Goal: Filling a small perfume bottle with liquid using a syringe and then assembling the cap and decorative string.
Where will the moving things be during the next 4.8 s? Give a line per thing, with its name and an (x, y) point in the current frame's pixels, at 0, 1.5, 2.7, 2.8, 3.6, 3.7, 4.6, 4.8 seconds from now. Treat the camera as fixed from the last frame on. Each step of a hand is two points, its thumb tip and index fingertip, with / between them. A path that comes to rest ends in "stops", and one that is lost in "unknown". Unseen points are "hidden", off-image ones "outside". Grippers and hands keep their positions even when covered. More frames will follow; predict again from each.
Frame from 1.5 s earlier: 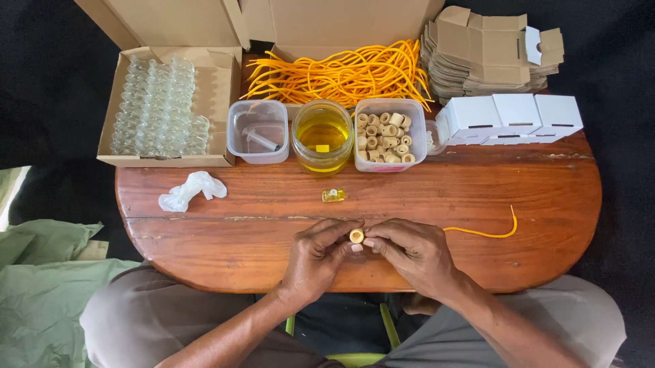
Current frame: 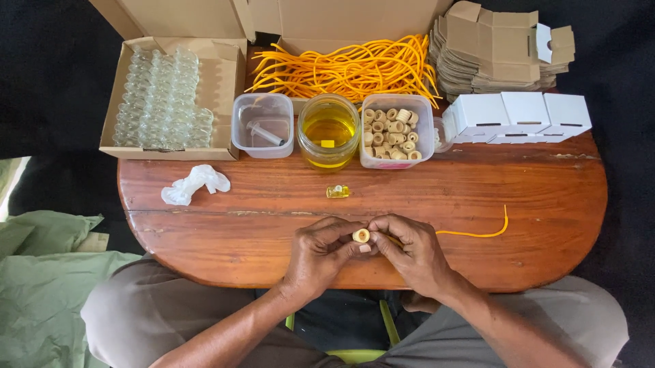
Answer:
left hand: (371, 243)/(366, 223) (359, 239)/(363, 227) (367, 245)/(369, 231) (370, 245)/(366, 227) (361, 238)/(361, 231) (361, 237)/(361, 231) (357, 236)/(358, 239) (354, 232)/(355, 233)
right hand: (371, 235)/(366, 238) (378, 243)/(375, 236) (377, 244)/(378, 229) (372, 243)/(369, 228) stops

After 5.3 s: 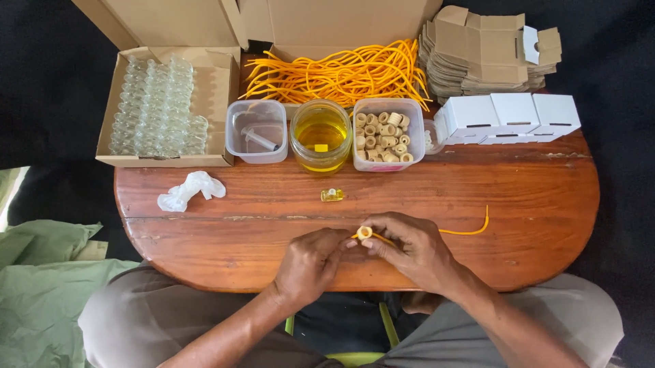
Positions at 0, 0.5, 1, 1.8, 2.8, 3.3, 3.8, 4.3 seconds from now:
wooden bottle cap: (364, 233) (394, 205) (375, 220) (353, 242) hidden hidden hidden hidden
orange string: (389, 241) (368, 214) (365, 232) (369, 242) (357, 255) (351, 239) (363, 237) (367, 236)
left hand: (346, 244)/(349, 237) (294, 239)/(293, 252) (321, 277)/(318, 285) (314, 227)/(320, 214) (355, 229)/(354, 211) (344, 223)/(352, 201) (359, 230)/(360, 204) (361, 235)/(361, 199)
right hand: (367, 242)/(364, 228) (395, 212)/(390, 200) (376, 228)/(372, 217) (412, 237)/(408, 223) (367, 246)/(367, 254) (385, 229)/(372, 225) (380, 230)/(366, 232) (381, 230)/(366, 212)

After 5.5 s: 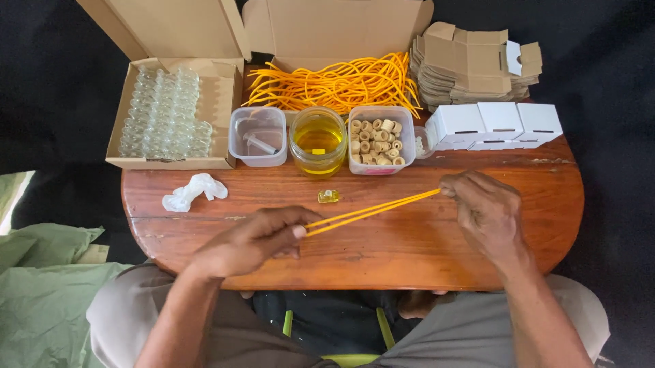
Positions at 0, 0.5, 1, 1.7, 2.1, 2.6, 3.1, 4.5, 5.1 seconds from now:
wooden bottle cap: hidden hidden (318, 227) (276, 224) (269, 214) stops
orange string: (370, 212) (358, 203) (379, 209) (327, 230) (286, 218) (296, 218) (293, 224) (279, 218) (280, 220)
left hand: (302, 225)/(320, 229) (287, 197)/(302, 190) (327, 239)/(332, 210) (284, 232)/(289, 216) (337, 242)/(344, 221) (346, 236)/(351, 240) (345, 241)/(341, 239) (339, 225)/(340, 221) (340, 227)/(342, 223)
right hand: (452, 185)/(441, 198) (437, 192)/(434, 206) (448, 195)/(441, 197) (403, 232)/(377, 229) (349, 237)/(350, 244) (390, 162)/(384, 162) (368, 165)/(370, 166) (385, 160)/(388, 172) (384, 160)/(381, 164)

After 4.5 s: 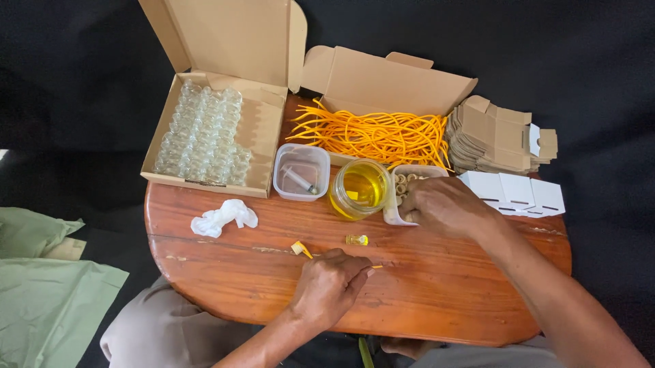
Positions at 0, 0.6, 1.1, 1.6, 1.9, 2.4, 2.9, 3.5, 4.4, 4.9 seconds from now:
orange string: (309, 255) (309, 256) (310, 257) (309, 256) (309, 257) (310, 257) (310, 257) (311, 257) (308, 254) (321, 266)
small wooden bead: hidden hidden hidden hidden hidden hidden hidden hidden (414, 253) (390, 277)
left hand: (368, 270)/(369, 266) (370, 273)/(370, 268) (368, 273)/(373, 264) (368, 275)/(370, 271) (368, 275)/(369, 273) (366, 277)/(369, 273) (366, 277)/(369, 272) (367, 277)/(369, 274) (370, 268)/(370, 265) (384, 287)/(387, 286)
right hand: (414, 212)/(414, 223) (413, 211)/(410, 215) (418, 215)/(427, 225) (413, 218)/(405, 223) (409, 218)/(408, 220) (405, 207)/(398, 198) (399, 215)/(402, 219) (403, 215)/(408, 222) (416, 258)/(412, 250) (393, 282)/(392, 269)

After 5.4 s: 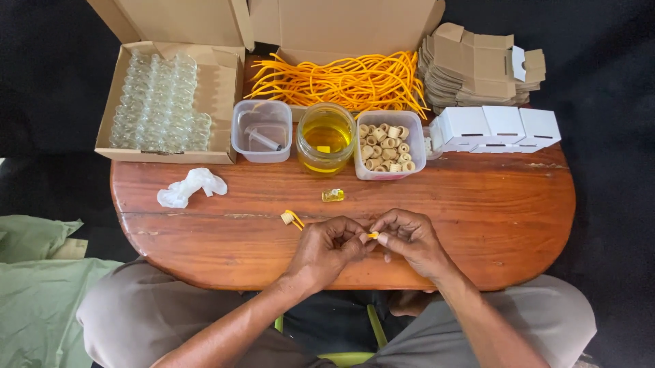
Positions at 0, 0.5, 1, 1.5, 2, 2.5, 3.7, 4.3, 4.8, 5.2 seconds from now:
wooden bottle cap: (288, 217) (288, 217) (288, 217) (288, 217) (288, 217) (295, 222) (341, 228) (353, 232) (352, 224) (356, 227)
orange string: (301, 225) (343, 243) (342, 244) (300, 223) (303, 227) (360, 236) (445, 216) (378, 227) (376, 225) (385, 229)
small wooden bead: (376, 235) (375, 233) (374, 234) (365, 237) (368, 234) (367, 234) (354, 228) (364, 230) (368, 225) (371, 229)
left hand: (365, 239)/(367, 239) (358, 238)/(361, 234) (356, 236)/(362, 235) (360, 235)/(363, 236) (363, 233)/(369, 235) (370, 238)/(368, 236) (354, 230)/(357, 226) (369, 239)/(370, 230) (364, 238)/(361, 219) (361, 238)/(367, 216)
right hand: (377, 238)/(374, 228) (378, 235)/(374, 227) (376, 238)/(374, 228) (369, 238)/(366, 230) (369, 237)/(365, 228) (375, 235)/(370, 232) (550, 197)/(551, 202) (386, 227)/(373, 204) (379, 224)/(370, 224) (376, 232)/(371, 228)

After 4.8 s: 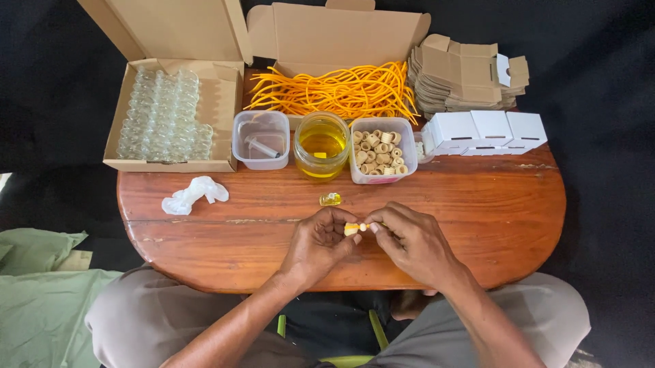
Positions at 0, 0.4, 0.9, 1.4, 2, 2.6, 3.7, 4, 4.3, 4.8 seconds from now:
wooden bottle cap: (350, 229) (354, 232) (352, 233) (351, 233) (355, 240) (353, 236) (365, 222) (367, 213) (367, 217) (365, 227)
orange string: (372, 227) (380, 231) (384, 227) (381, 235) (385, 229) (360, 232) (376, 218) (400, 221) (372, 217) (371, 226)
small wooden bead: (363, 227) (366, 231) (367, 229) (362, 233) (366, 232) (364, 232) (376, 215) (379, 211) hidden hidden
small filled glass perfume bottle: (330, 199) (330, 199) (330, 199) (330, 199) (330, 199) (330, 199) (330, 199) (330, 199) (351, 223) (351, 230)
left hand: (360, 241)/(357, 222) (358, 240)/(362, 218) (352, 242)/(361, 225) (352, 240)/(359, 230) (356, 247)/(369, 212) (356, 244)/(363, 206) (326, 213)/(315, 192) (332, 208)/(330, 191) (351, 233)/(352, 219) (357, 239)/(359, 224)
right hand: (373, 226)/(365, 226) (370, 233)/(366, 229) (369, 231)/(368, 230) (365, 235)/(360, 234) (370, 232)/(364, 227) (373, 230)/(364, 231) (366, 228)/(362, 215) (366, 220)/(365, 208) (370, 219)/(362, 210) (367, 230)/(361, 223)

